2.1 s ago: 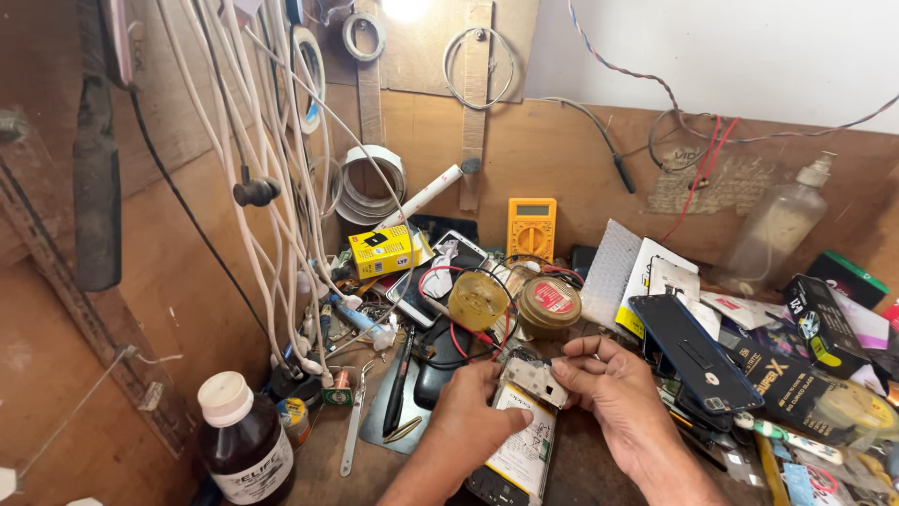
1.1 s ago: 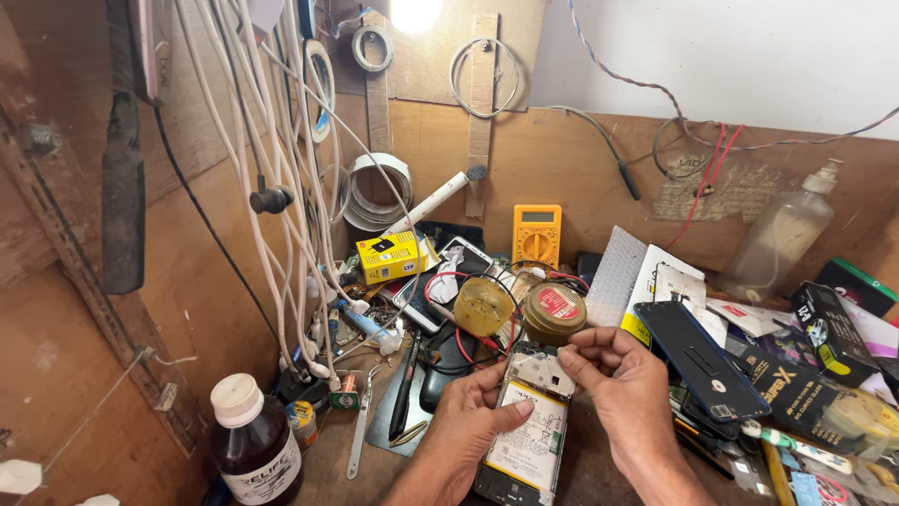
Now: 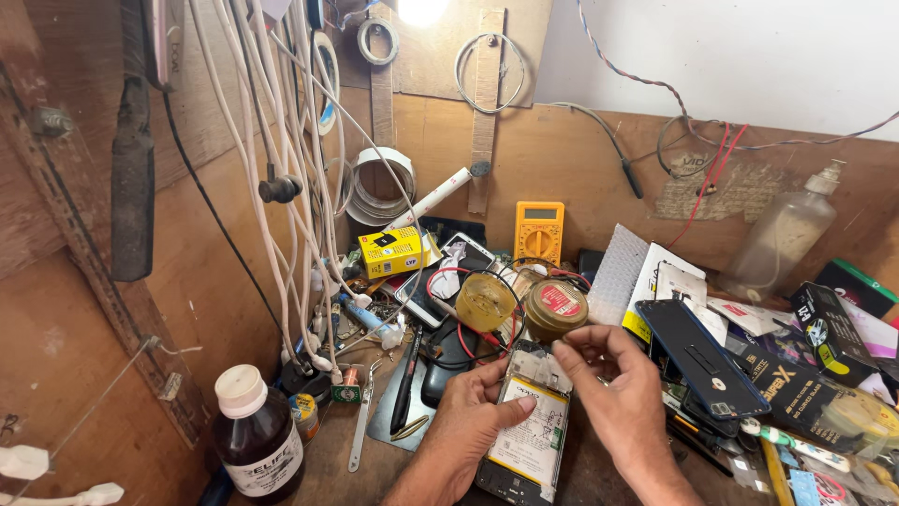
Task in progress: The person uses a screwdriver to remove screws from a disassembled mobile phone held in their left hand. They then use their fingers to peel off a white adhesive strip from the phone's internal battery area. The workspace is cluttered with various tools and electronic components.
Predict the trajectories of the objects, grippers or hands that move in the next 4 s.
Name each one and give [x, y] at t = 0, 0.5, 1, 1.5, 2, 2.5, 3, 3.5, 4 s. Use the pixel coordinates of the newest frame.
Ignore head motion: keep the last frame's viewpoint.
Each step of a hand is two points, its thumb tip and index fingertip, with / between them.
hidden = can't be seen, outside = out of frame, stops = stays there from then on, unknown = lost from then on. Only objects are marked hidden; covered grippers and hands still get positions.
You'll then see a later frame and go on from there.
left hand: [535, 405]/[537, 366] [536, 404]/[540, 365] [538, 406]/[539, 372] [534, 405]/[537, 366] [523, 416]/[536, 373] stops
right hand: [560, 352]/[570, 344] [538, 368]/[550, 357] [552, 358]/[554, 359] [554, 357]/[554, 360] [565, 388]/[568, 372] [555, 411]/[547, 402] [552, 415]/[554, 399] [551, 397]/[554, 387] [534, 414]/[543, 401]

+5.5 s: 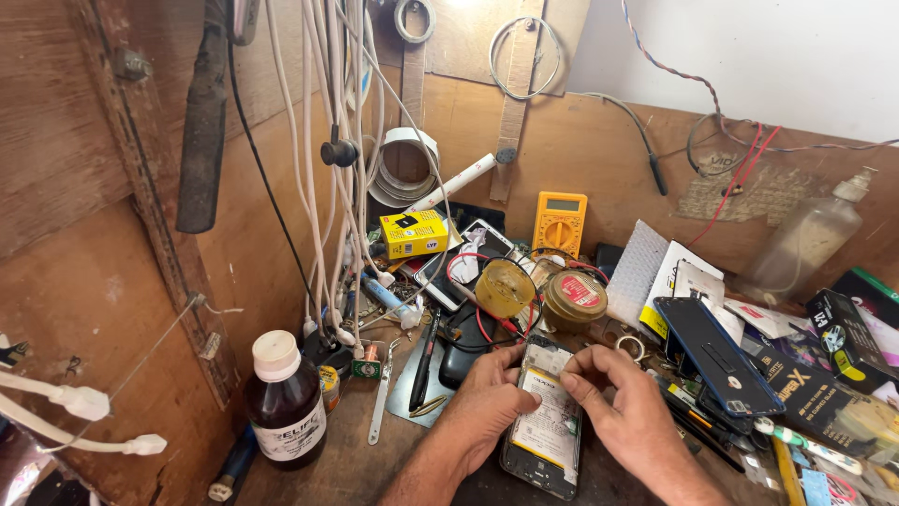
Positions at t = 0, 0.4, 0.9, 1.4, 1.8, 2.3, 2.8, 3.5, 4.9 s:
right hand: [563, 381]/[570, 377] [551, 399]/[555, 382] [559, 380]/[567, 379] [561, 377]/[569, 378] [555, 393]/[561, 375] [552, 384]/[561, 381] [554, 376]/[562, 376] [557, 371]/[562, 375] [548, 389]/[552, 380]

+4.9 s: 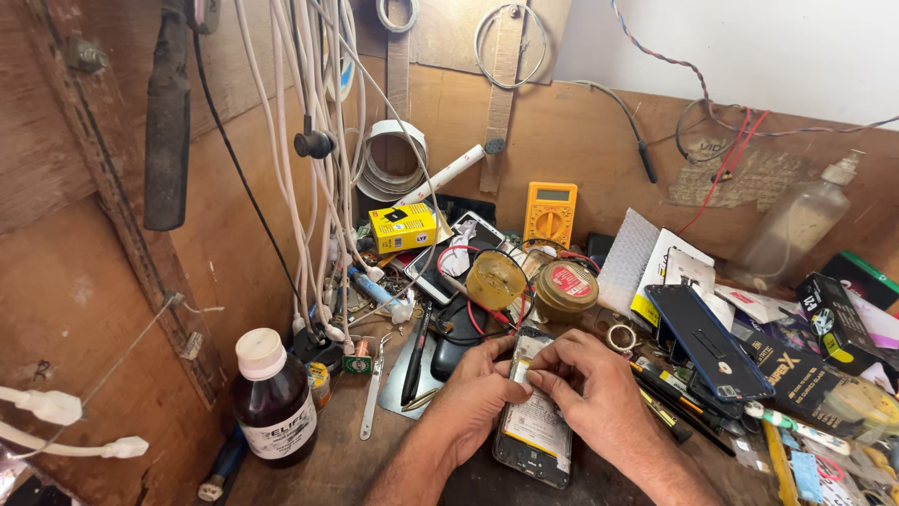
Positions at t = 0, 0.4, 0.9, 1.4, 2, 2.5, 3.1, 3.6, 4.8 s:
left hand: [525, 395]/[525, 341] [529, 393]/[526, 342] [531, 393]/[537, 344] [531, 395]/[541, 348] stops
right hand: [537, 380]/[541, 371] [537, 368]/[546, 364] [539, 362]/[547, 365] [544, 357]/[548, 363] [545, 357]/[549, 360] [536, 366]/[545, 361] [532, 381]/[536, 370] [541, 372]/[545, 365] [548, 356]/[554, 358]

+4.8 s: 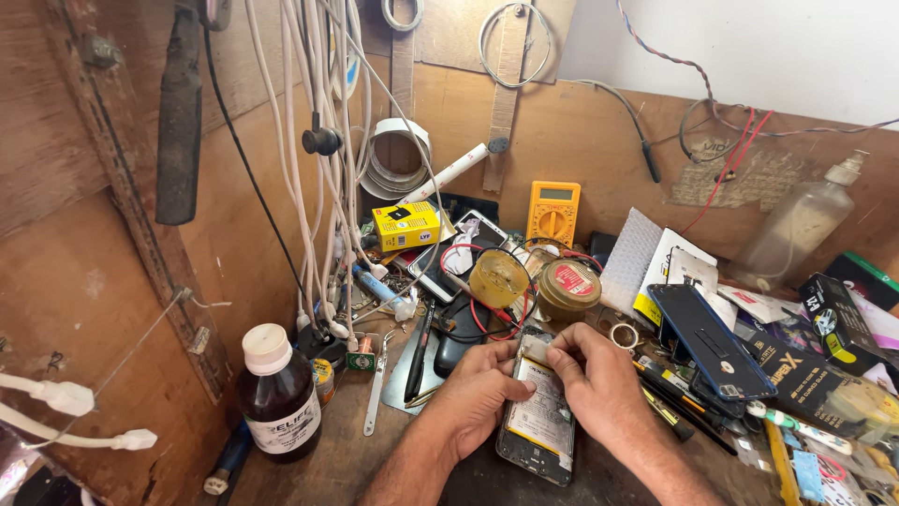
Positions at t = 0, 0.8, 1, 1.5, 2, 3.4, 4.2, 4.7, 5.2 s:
left hand: [534, 389]/[546, 349] [535, 390]/[546, 353] [535, 390]/[544, 352] [533, 391]/[544, 350] [534, 391]/[543, 350] [530, 391]/[543, 351] [533, 359]/[543, 356] [534, 360]/[546, 357] [542, 353]/[540, 360]

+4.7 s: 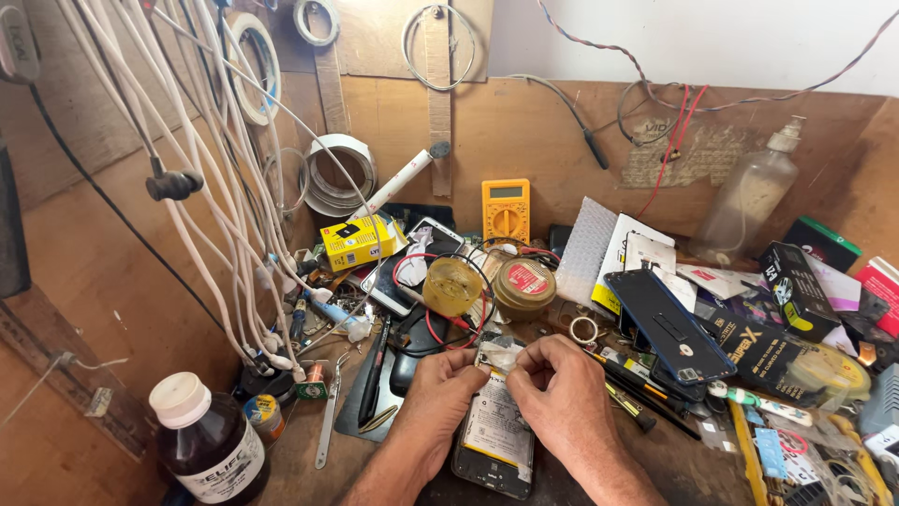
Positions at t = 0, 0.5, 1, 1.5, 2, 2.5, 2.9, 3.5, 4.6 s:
yellow-green screwdriver with black cap: [621, 399] [621, 399] [621, 399] [621, 399] [621, 399] [595, 375] [613, 376] [574, 318] [500, 338]
left hand: [490, 369]/[503, 364] [498, 360]/[499, 366] [500, 362]/[501, 361] [502, 369]/[504, 357] stops
right hand: [514, 374]/[525, 369] [516, 373]/[526, 371] [512, 370]/[521, 355] [512, 367]/[524, 355] [587, 341]/[592, 333] [622, 401]/[635, 400] [620, 384]/[642, 376] [587, 311]/[585, 298] [517, 335]/[541, 288]

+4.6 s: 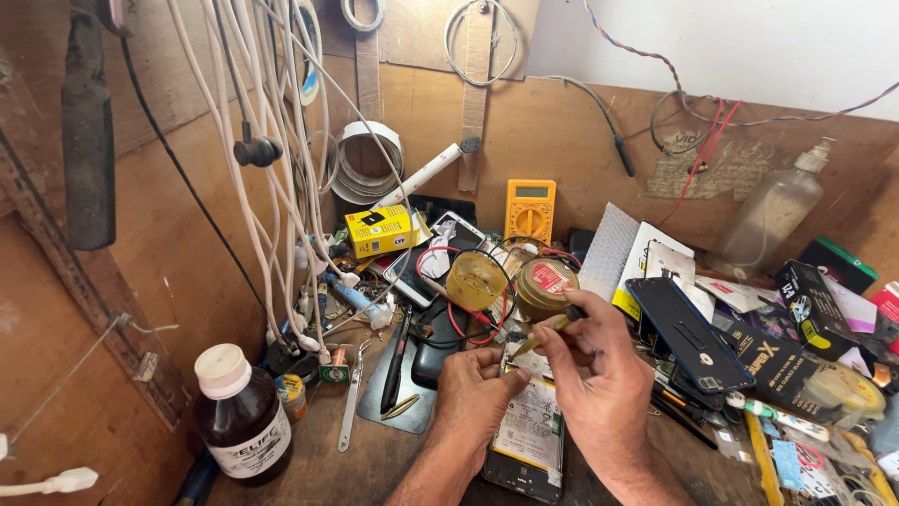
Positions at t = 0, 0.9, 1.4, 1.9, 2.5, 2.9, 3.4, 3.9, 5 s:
yellow-green screwdriver with black cap: [539, 335] [537, 335] [540, 335] [542, 342] [538, 345] [540, 344] [545, 338] [545, 337] [637, 349]
right hand: [546, 335]/[574, 290] [545, 322]/[557, 286] [544, 318]/[551, 309] [545, 318]/[562, 276] [536, 321]/[560, 275] [535, 320]/[565, 271] [548, 319]/[572, 266] [566, 319]/[598, 267] [612, 351]/[630, 325]

